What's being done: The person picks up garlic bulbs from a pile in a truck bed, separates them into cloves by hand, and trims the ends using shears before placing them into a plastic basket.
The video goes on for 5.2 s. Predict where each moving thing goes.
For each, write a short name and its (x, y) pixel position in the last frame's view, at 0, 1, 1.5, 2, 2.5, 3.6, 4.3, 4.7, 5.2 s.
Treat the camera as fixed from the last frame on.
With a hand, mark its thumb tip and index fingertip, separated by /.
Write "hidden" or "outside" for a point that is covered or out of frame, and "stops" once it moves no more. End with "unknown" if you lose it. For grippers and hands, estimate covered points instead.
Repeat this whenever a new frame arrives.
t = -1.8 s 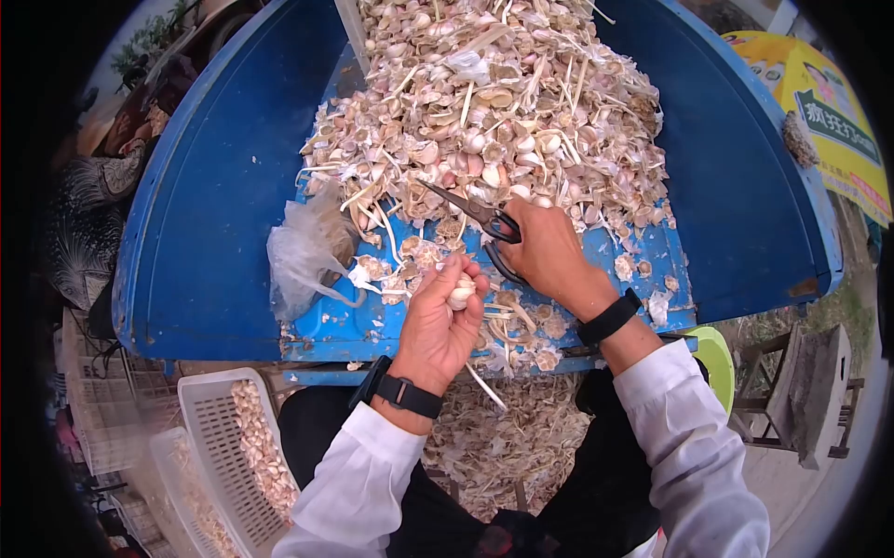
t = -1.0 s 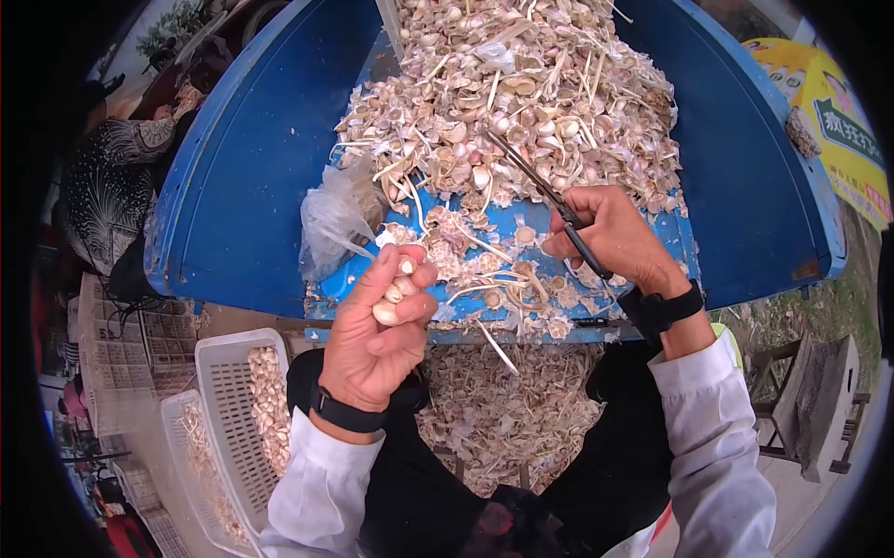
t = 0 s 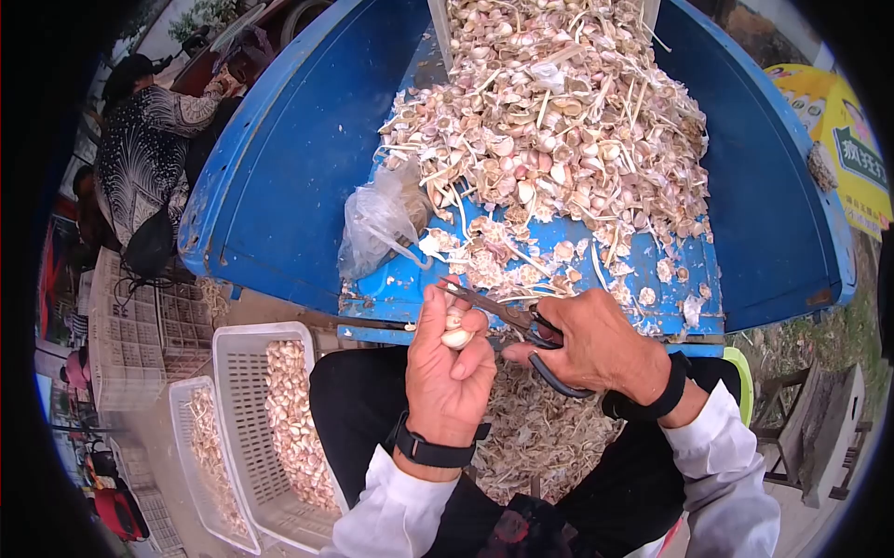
black-handled metal shears: (525, 325) (604, 265) (664, 305) (685, 340) (705, 379) (679, 352) (592, 350) (588, 385) (610, 364)
handful of garlic cloves: (455, 326) (281, 409) hidden hidden hidden hidden hidden hidden hidden
garlic clove: hidden hidden hidden hidden hidden hidden (529, 317) (520, 335) hidden
left hand: (420, 292)/(447, 278) (302, 382)/(303, 361) (435, 172)/(423, 162) (414, 99)/(407, 103) (489, 129)/(479, 129) (472, 234)/(459, 229) (542, 321)/(543, 303) (528, 343)/(532, 329) (276, 418)/(272, 409)
right hand: (512, 358)/(554, 334) (574, 293)/(601, 307) (636, 335)/(661, 339) (693, 373)/(710, 389) (698, 414)/(711, 416) (643, 377)/(661, 381) (583, 376)/(627, 365) (569, 415)/(599, 419) (586, 394)/(604, 409)

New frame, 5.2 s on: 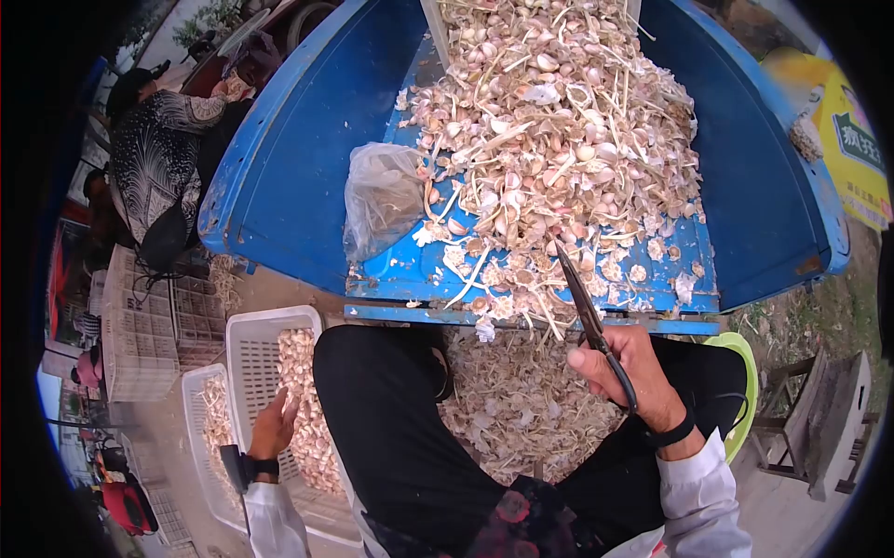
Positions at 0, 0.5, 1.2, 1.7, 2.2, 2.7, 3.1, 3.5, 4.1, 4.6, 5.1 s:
black-handled metal shears: (592, 328) (610, 315) (573, 327) (601, 298) (486, 191) (591, 218) (613, 212) (559, 253) (556, 271) (554, 279) (576, 264)
garlic clove: hidden hidden (519, 284) (284, 350) hidden hidden hidden hidden hidden hidden hidden
white garlic clove: hidden hidden hidden hidden hidden hidden (477, 200) (490, 209) (504, 234) (488, 245) (443, 266)
left hand: (285, 396)/(282, 387) (461, 233)/(463, 222) (512, 272)/(539, 285) (287, 354)/(294, 346) (431, 257)/(431, 248) (518, 212)/(508, 198) (472, 198)/(471, 192) (479, 215)/(477, 199) (500, 235)/(500, 213) (490, 248)/(487, 228) (421, 266)/(420, 237)
right hand: (568, 355)/(590, 374) (579, 346)/(602, 358) (555, 357)/(598, 345) (565, 334)/(580, 343) (509, 204)/(523, 195) (582, 234)/(600, 238) (596, 227)/(626, 231) (547, 279)/(588, 268) (544, 297)/(584, 285) (539, 303)/(585, 294) (551, 280)/(578, 314)

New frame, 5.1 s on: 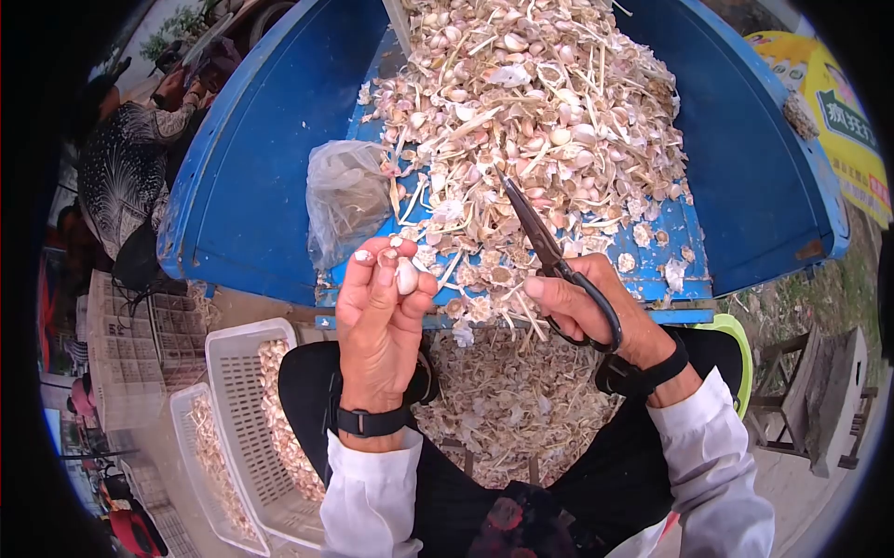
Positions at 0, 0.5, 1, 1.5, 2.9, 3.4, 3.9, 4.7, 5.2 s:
black-handled metal shears: (556, 262) (553, 223) (572, 240) (592, 318) (577, 217) (544, 203) (539, 241) (599, 239) (629, 157)
handful of garlic cloves: hidden hidden (524, 279) (525, 294) (530, 242) (513, 308) (527, 281) (512, 280) (534, 284)
left hand: (379, 279)/(377, 244) (238, 398)/(230, 381) (530, 280)/(528, 258) (529, 293)/(529, 270) (534, 236)/(544, 238) (504, 266)/(523, 265) (521, 256)/(533, 259) (493, 252)/(511, 251) (534, 249)/(540, 240)
right hand: (529, 283)/(561, 317) (556, 246)/(571, 236) (553, 274)/(585, 262) (572, 335)/(608, 329) (564, 238)/(591, 240) (554, 219)/(570, 212) (545, 279)/(572, 259) (579, 260)/(608, 254) (603, 184)/(618, 185)

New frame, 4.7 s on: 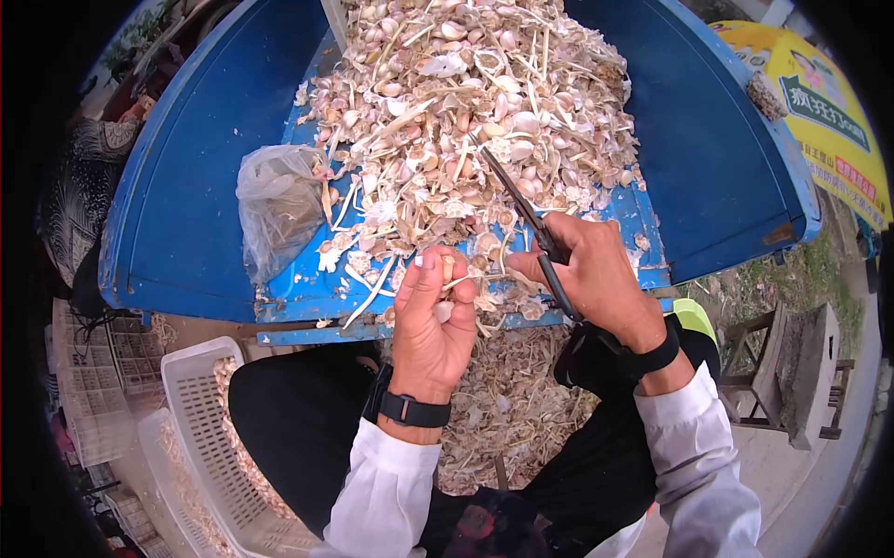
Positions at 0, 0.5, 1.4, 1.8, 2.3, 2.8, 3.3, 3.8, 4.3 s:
black-handled metal shears: (541, 234) (573, 144) (522, 212) (542, 217) (507, 281) (507, 306) (529, 265) (366, 323) (371, 223)
handful of garlic cloves: (446, 286) (470, 288) (500, 269) (496, 291) (397, 291) (386, 304) hidden hidden hidden
left hand: (423, 257)/(443, 254) (467, 250)/(475, 240) (511, 263)/(519, 260) (501, 289)/(504, 266) (426, 281)/(428, 255) (415, 300)/(417, 270) (214, 429)/(213, 428) (264, 448)/(260, 454) (255, 432)/(245, 429)
right hand: (519, 259)/(552, 249) (544, 174)/(561, 174) (518, 238)/(542, 234) (513, 244)/(551, 248) (503, 322)/(549, 285) (489, 343)/(538, 317) (492, 296)/(549, 289) (403, 309)/(379, 289) (398, 228)/(401, 219)

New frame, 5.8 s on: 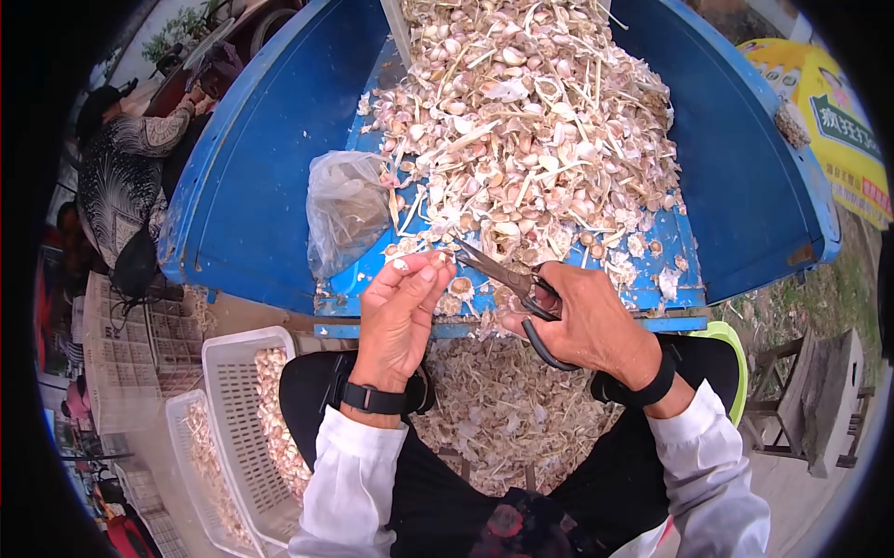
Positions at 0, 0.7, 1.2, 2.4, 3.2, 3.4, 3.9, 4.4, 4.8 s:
black-handled metal shears: (521, 286) (496, 217) (487, 237) (472, 235) (503, 202) (528, 178) (490, 221) (478, 241) (475, 227)
garlic clove: (439, 261) (421, 304) hidden hidden hidden (403, 302) hidden hidden hidden
garlic bulb with papery skin: hidden hidden (468, 267) (462, 260) (467, 244) (480, 224) (455, 253) (459, 275) (450, 281)
left hand: (428, 271)/(423, 261) (422, 274)/(422, 270) (474, 269)/(460, 281) (468, 257)/(459, 256) (397, 226)/(427, 241) (392, 235)/(421, 250) (444, 260)/(452, 257) (446, 261)/(452, 273) (424, 254)/(448, 265)
right hand: (510, 323)/(556, 304) (503, 240)/(520, 232) (493, 263)/(508, 253) (468, 263)/(482, 255) (470, 247)/(485, 231) (493, 213)/(503, 204) (463, 253)/(483, 239) (469, 278)/(477, 270) (458, 276)/(460, 266)

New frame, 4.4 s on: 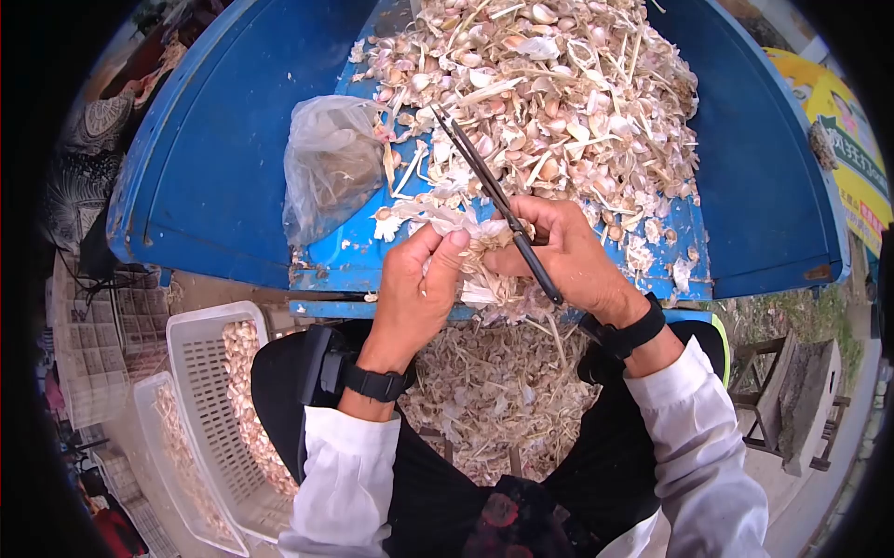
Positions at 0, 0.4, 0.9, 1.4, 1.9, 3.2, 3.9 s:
black-handled metal shears: (506, 212) (512, 196) (538, 181) (533, 190) (553, 177) (607, 333) (578, 302)
garlic bulb with papery skin: (478, 251) (474, 260) (474, 243) (475, 258) (443, 259) (408, 310) (463, 373)
left hand: (464, 234)/(466, 247) (443, 224)/(467, 238) (393, 207)/(422, 224) (480, 259)/(475, 249) (448, 229)/(457, 222) (358, 260)/(434, 249) (450, 336)/(491, 347)
right hand: (493, 257)/(500, 247) (490, 255)/(485, 242) (506, 221)/(473, 209) (489, 241)/(487, 236) (516, 197)/(510, 219) (577, 393)/(589, 357) (538, 339)/(569, 321)

